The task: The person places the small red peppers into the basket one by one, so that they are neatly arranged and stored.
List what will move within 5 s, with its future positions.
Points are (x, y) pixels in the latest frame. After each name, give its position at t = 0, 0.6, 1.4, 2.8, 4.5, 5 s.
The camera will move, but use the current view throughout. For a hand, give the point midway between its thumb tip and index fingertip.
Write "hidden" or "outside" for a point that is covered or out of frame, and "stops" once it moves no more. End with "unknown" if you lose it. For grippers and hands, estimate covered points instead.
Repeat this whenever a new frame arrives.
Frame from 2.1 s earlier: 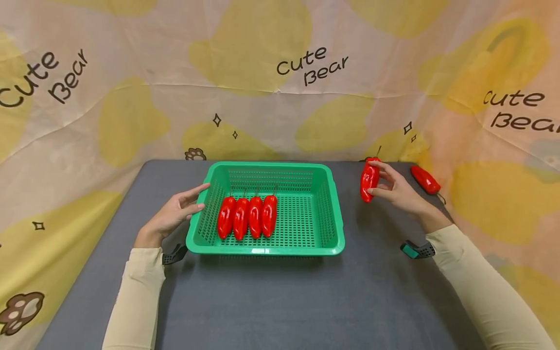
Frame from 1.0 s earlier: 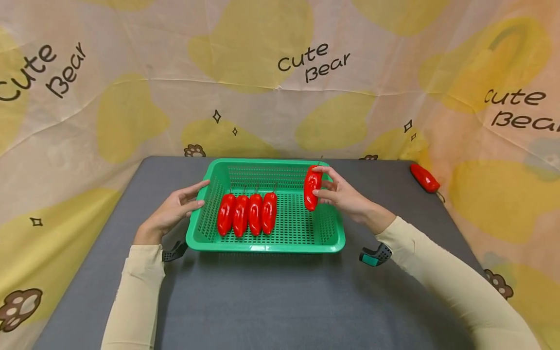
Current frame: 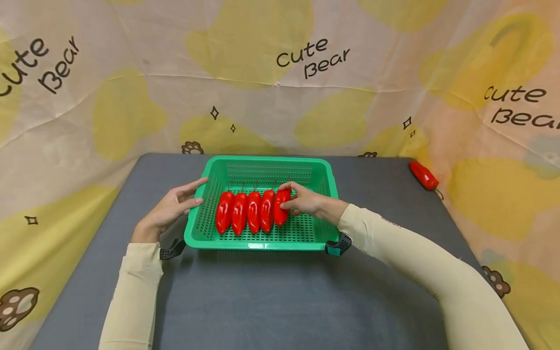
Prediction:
right hand: (275, 199) (273, 201) (277, 199) (311, 169) (399, 162) (426, 159)

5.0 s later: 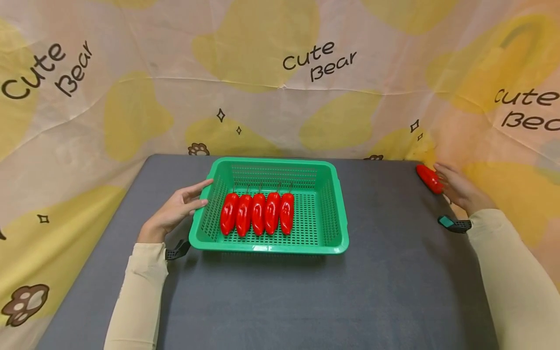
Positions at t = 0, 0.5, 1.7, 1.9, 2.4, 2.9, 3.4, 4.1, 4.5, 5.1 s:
small red pepper: (430, 179) (430, 179) (425, 179) (423, 180) (413, 183) (398, 184) (398, 192) (392, 198) stops
right hand: (434, 162) (434, 172) (424, 178) (420, 180) (403, 185) (399, 185) (395, 192) (387, 186) (384, 191) (388, 195)

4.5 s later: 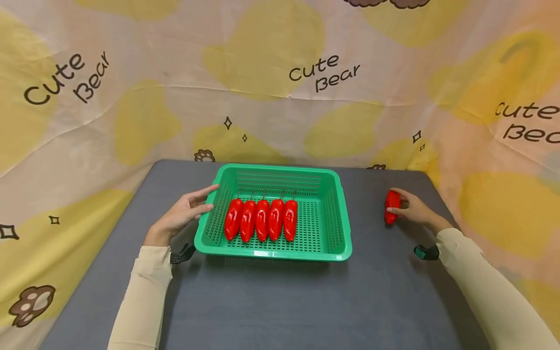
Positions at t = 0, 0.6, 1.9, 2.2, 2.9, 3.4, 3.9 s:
small red pepper: (392, 207) (395, 208) (395, 209) (394, 209) (393, 205) (386, 197) (368, 190)
right hand: (387, 200) (391, 204) (390, 206) (388, 206) (387, 200) (383, 191) (365, 187)

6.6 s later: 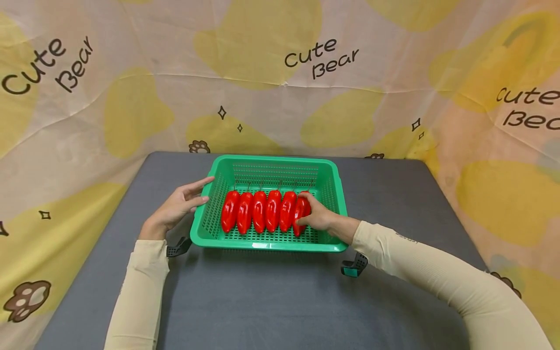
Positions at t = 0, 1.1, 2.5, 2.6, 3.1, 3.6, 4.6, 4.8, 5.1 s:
right hand: (294, 207) (292, 206) (299, 192) (300, 191) (305, 181) (314, 170) (343, 153) (347, 153) (350, 154)

